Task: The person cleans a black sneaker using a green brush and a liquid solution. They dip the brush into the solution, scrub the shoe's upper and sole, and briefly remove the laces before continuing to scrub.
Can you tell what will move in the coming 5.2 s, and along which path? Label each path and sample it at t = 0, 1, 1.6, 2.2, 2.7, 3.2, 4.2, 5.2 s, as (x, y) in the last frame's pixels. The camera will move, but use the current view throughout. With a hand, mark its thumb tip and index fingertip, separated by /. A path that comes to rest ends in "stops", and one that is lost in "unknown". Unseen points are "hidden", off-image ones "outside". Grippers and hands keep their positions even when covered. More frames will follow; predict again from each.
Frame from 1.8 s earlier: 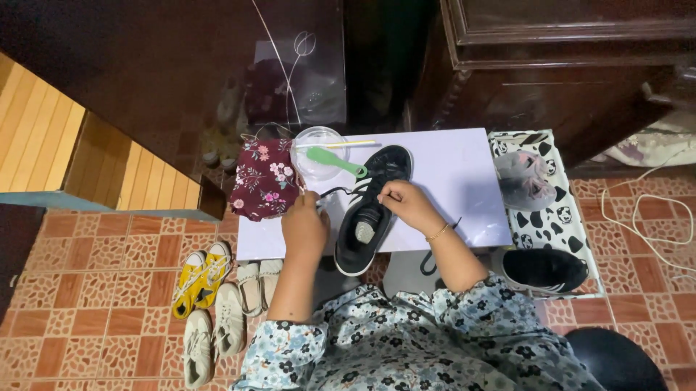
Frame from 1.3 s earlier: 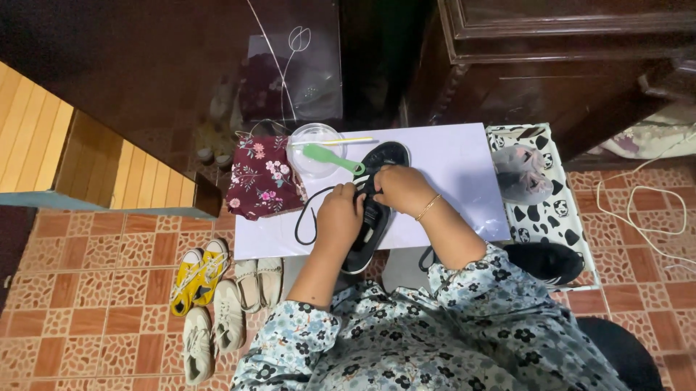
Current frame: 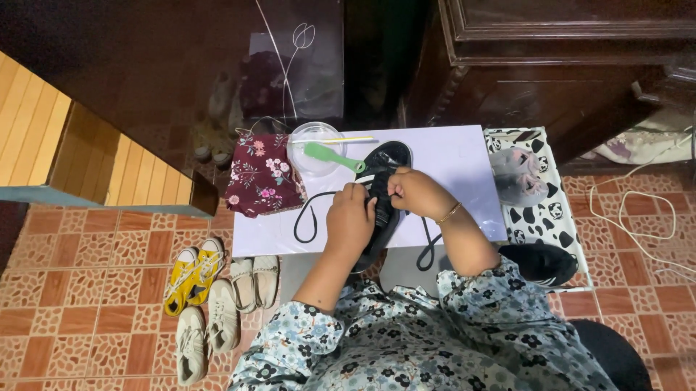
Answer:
black sneaker with white stripes: (376, 205) (373, 206) (371, 206) (371, 205) (371, 205) (371, 205) (356, 208) (355, 208)
left hand: (374, 200)/(365, 200) (364, 201)/(357, 201) (352, 214)/(343, 209) (270, 235)/(263, 252) (186, 233)/(186, 236) (373, 275)/(333, 215) (335, 249)/(309, 217) (336, 250)/(310, 218)
right hand: (395, 200)/(394, 196) (381, 210)/(383, 193) (408, 221)/(405, 214) (537, 205)/(539, 194) (538, 205)/(547, 186) (407, 196)/(406, 171) (353, 146)/(348, 139) (349, 166)/(341, 156)

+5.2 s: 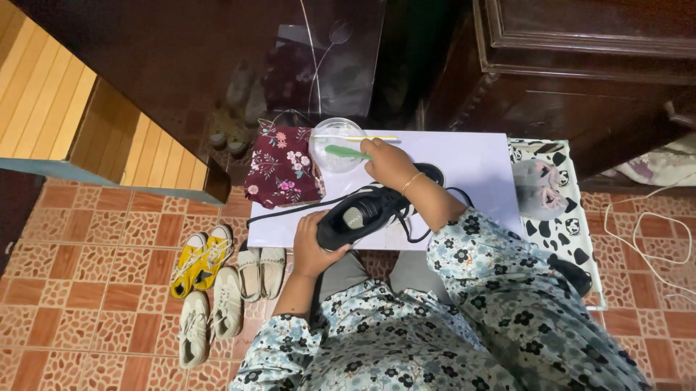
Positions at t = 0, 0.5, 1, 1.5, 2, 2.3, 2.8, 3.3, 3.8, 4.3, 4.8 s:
green scrub brush: (350, 153) (353, 151) (357, 153) (446, 156) (449, 187) (444, 195) (455, 205) (462, 213) (438, 222) (449, 209) (463, 197)
left hand: (352, 246)/(328, 213) (350, 246)/(327, 211) (349, 246)/(328, 211) (349, 246)/(328, 211) (350, 246)/(327, 210) (350, 246)/(327, 211) (350, 247)/(326, 211) (350, 247)/(328, 210) (339, 234)/(318, 211) stops
right hand: (371, 163)/(364, 153) (374, 161)/(369, 153) (372, 158)/(363, 150) (458, 167)/(447, 158) (454, 207)/(449, 192) (446, 216)/(444, 201) (454, 229)/(454, 214) (459, 236)/(459, 222) (439, 246)/(436, 229) (447, 234)/(446, 219) (461, 219)/(461, 205)

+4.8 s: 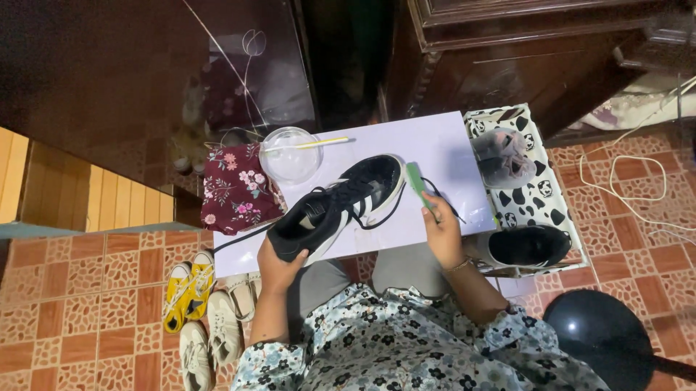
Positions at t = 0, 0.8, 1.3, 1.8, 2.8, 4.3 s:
black sneaker with white stripes: (337, 207) (336, 206) (337, 206) (337, 207) (331, 206) (350, 218)
green scrub brush: (421, 189) (390, 215) (386, 215) (389, 204) (386, 219) (370, 210)
left hand: (312, 248)/(283, 228) (306, 247)/(280, 223) (309, 246)/(283, 225) (310, 247)/(282, 225) (299, 241)/(280, 225) (311, 253)/(310, 236)
right hand: (426, 210)/(423, 195) (398, 237)/(393, 222) (397, 236)/(390, 221) (400, 226)/(392, 209) (395, 240)/(390, 227) (387, 232)/(377, 217)

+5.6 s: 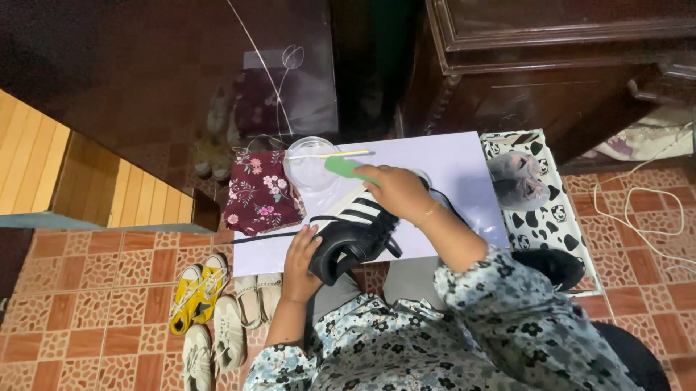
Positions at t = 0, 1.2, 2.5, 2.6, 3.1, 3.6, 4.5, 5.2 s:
green scrub brush: (351, 171) (422, 193) (376, 219) (397, 197) (390, 200) (369, 216) (378, 210) (350, 278)
left hand: (331, 257)/(324, 235) (334, 257)/(324, 235) (333, 257)/(326, 237) (334, 258)/(327, 237) (332, 255)/(324, 234) (335, 260)/(327, 239) (334, 258)/(328, 240) (331, 254)/(301, 218)
right hand: (368, 181)/(357, 169) (429, 205)/(425, 188) (387, 234)/(382, 224) (407, 215)/(405, 203) (398, 217)/(395, 205) (381, 229)/(375, 219) (390, 224)/(384, 213) (369, 282)/(354, 275)

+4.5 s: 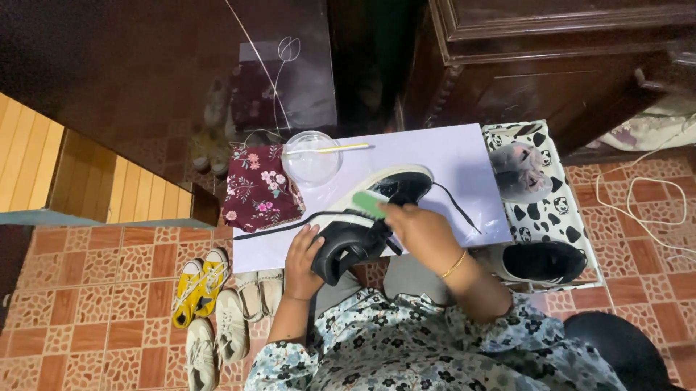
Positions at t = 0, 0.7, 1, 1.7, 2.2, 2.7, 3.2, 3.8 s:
black sneaker with white stripes: (368, 220) (360, 206) (358, 205) (371, 221) (368, 221) (368, 222) (370, 223) (364, 215)
green scrub brush: (377, 207) (349, 277) (396, 217) (376, 213) (389, 190) (392, 189) (382, 198) (379, 206)
left hand: (333, 255)/(327, 237) (330, 251)/(299, 216) (332, 252)/(314, 213) (340, 262)/(331, 257) (339, 261)/(331, 255) (341, 262)/(333, 256) (342, 263)/(333, 258) (341, 262)/(327, 244)
right hand: (389, 221)/(383, 210) (368, 281)/(354, 273) (408, 232)/(400, 214) (388, 225)/(382, 216) (398, 203)/(395, 191) (400, 205)/(396, 191) (393, 214)/(387, 197) (391, 221)/(380, 200)

